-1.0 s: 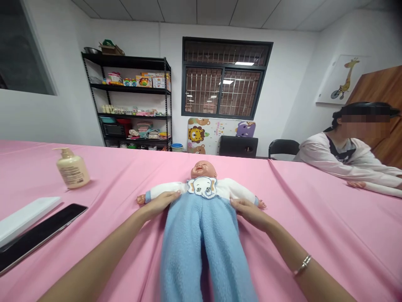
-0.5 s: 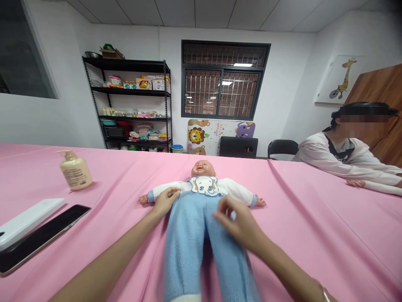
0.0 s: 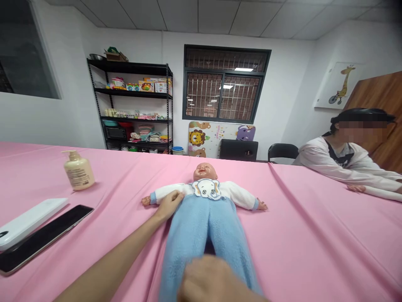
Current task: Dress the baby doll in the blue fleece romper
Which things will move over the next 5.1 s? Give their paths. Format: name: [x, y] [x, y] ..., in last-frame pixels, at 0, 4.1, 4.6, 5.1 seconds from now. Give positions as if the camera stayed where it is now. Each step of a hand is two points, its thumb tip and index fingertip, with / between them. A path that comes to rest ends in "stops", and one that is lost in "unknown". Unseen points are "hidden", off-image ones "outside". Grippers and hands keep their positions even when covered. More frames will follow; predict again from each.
baby doll in white clothes: [205, 200] [188, 184] [201, 188] [215, 192]
blue fleece romper: [207, 224] [189, 218] [203, 224] [218, 230]
right hand: [178, 283]/[189, 285] [208, 168]/[206, 173] [210, 167]/[209, 169] [207, 170]/[217, 148]

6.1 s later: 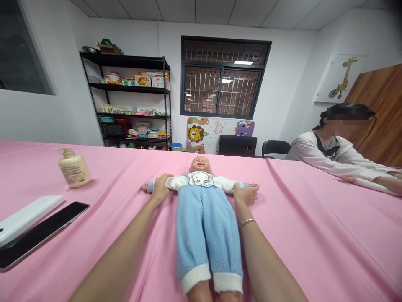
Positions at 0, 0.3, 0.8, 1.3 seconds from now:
left hand: [168, 187]/[174, 179] [170, 192]/[177, 181] [185, 201]/[186, 196] [177, 184]/[177, 183]
right hand: [238, 185]/[257, 185] [241, 188]/[253, 181] [228, 193]/[232, 198] [185, 285]/[190, 264]

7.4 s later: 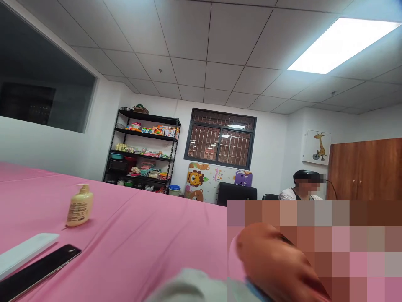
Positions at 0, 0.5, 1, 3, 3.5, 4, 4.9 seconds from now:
baby doll in white clothes: hidden [202, 274] [205, 249] [206, 233] stops

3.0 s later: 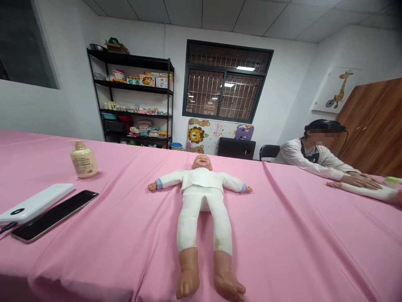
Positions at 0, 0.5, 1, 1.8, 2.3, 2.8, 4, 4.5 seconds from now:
blue fleece romper: hidden [200, 279] [201, 238] [205, 226] [218, 215] [213, 215] [201, 213] [195, 224]

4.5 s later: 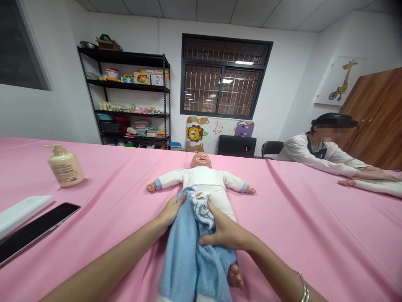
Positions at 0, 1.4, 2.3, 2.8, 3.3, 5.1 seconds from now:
blue fleece romper: [194, 245] [195, 243] [199, 239] [204, 242] [209, 245] [217, 258]
left hand: [188, 193]/[194, 197] [195, 198]/[198, 199] [190, 203]/[185, 180] [200, 219]/[214, 213] [199, 253]/[201, 245] [216, 251]/[225, 253]
right hand: [200, 242]/[195, 198] [201, 244]/[195, 214] [223, 221]/[206, 211] [216, 207]/[230, 197] [234, 185]/[226, 190] [220, 194]/[221, 185]

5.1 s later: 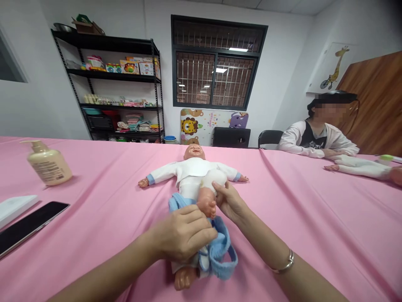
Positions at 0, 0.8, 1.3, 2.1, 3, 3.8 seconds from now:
baby doll in white clothes: [197, 179] [198, 167] [197, 169] [196, 177] stops
blue fleece romper: [209, 245] [203, 215] [197, 213] [201, 217] [197, 218] [196, 216]
left hand: [208, 239]/[217, 239] [208, 176]/[211, 174] [204, 173]/[203, 173] [196, 179]/[193, 175] [183, 183]/[183, 177] [180, 184]/[180, 184]
right hand: [212, 184]/[214, 176] [216, 180]/[206, 179] [216, 197]/[208, 183] [217, 191]/[213, 188] [221, 197]/[217, 194] [212, 200]/[212, 198]

